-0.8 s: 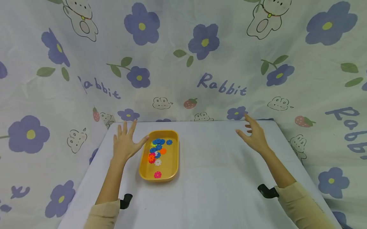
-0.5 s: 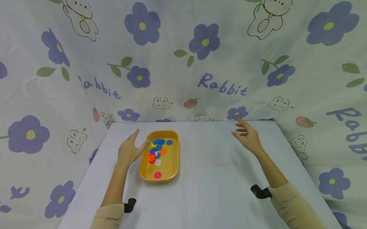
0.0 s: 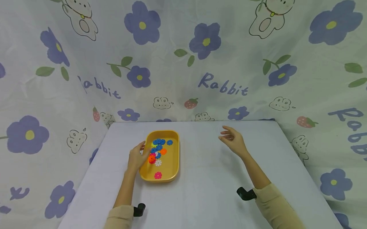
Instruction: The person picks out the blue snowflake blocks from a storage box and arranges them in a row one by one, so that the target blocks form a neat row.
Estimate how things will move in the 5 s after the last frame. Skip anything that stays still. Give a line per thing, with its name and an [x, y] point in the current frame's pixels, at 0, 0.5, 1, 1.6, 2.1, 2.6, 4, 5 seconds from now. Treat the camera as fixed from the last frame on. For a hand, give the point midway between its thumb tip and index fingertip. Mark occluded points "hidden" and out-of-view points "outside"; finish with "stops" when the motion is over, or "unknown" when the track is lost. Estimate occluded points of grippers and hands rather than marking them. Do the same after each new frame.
right hand: [219, 133] [205, 137] [188, 138] [169, 139] [160, 142] [158, 147] [157, 150] [150, 150]

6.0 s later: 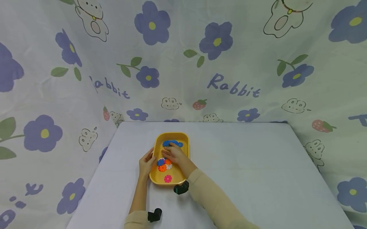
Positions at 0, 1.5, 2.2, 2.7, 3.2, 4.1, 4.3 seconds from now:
blue snowflake block: hidden [163, 155] [158, 154] [158, 151] [157, 151] [160, 151] [164, 147]
right hand: [163, 146] [162, 150] [154, 154] [153, 154] [153, 153] [156, 151] [162, 146]

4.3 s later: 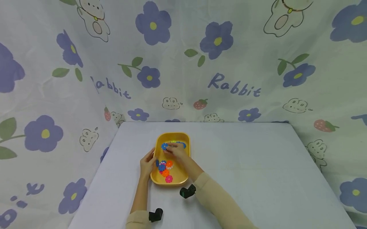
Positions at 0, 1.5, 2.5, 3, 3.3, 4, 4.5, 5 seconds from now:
blue snowflake block: [165, 147] [203, 145] stops
blue snowflake block: hidden [162, 167] [162, 167] [162, 167] [162, 167] [161, 169] [160, 174] [158, 178]
right hand: [163, 146] [203, 145] [201, 144] [179, 146] [167, 151] [157, 163] [156, 169] [154, 177]

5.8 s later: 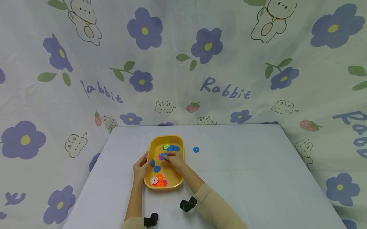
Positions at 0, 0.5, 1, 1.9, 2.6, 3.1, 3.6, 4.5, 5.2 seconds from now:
blue snowflake block: [164, 156] [163, 155] [164, 152] [198, 144] [203, 148] stops
right hand: [160, 157] [160, 155] [163, 150] [198, 144] [204, 148] [203, 149] [203, 150] [198, 147] [165, 156]

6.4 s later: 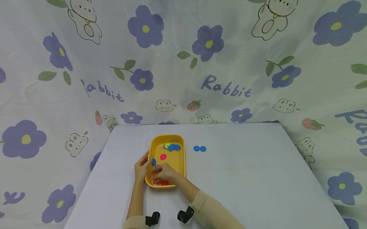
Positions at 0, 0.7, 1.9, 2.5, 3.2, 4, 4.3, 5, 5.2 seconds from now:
right hand: [147, 178] [151, 187] [160, 159] [163, 157] [162, 156] [162, 153] [153, 162] [152, 159] [149, 160]

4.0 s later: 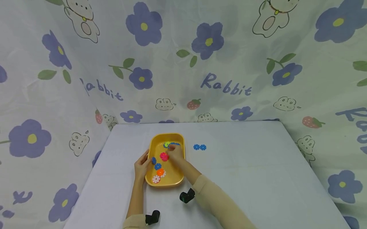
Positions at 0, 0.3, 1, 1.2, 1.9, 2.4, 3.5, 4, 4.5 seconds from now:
blue snowflake block: [154, 161] [154, 161] [154, 160] [153, 158] [151, 167] [161, 163] [184, 144] [196, 144] [209, 142]
pink snowflake block: [164, 156] hidden hidden hidden hidden [158, 162] stops
right hand: [162, 152] [153, 161] [152, 158] [149, 159] [146, 168] [156, 161] [183, 143] [196, 144] [209, 142]

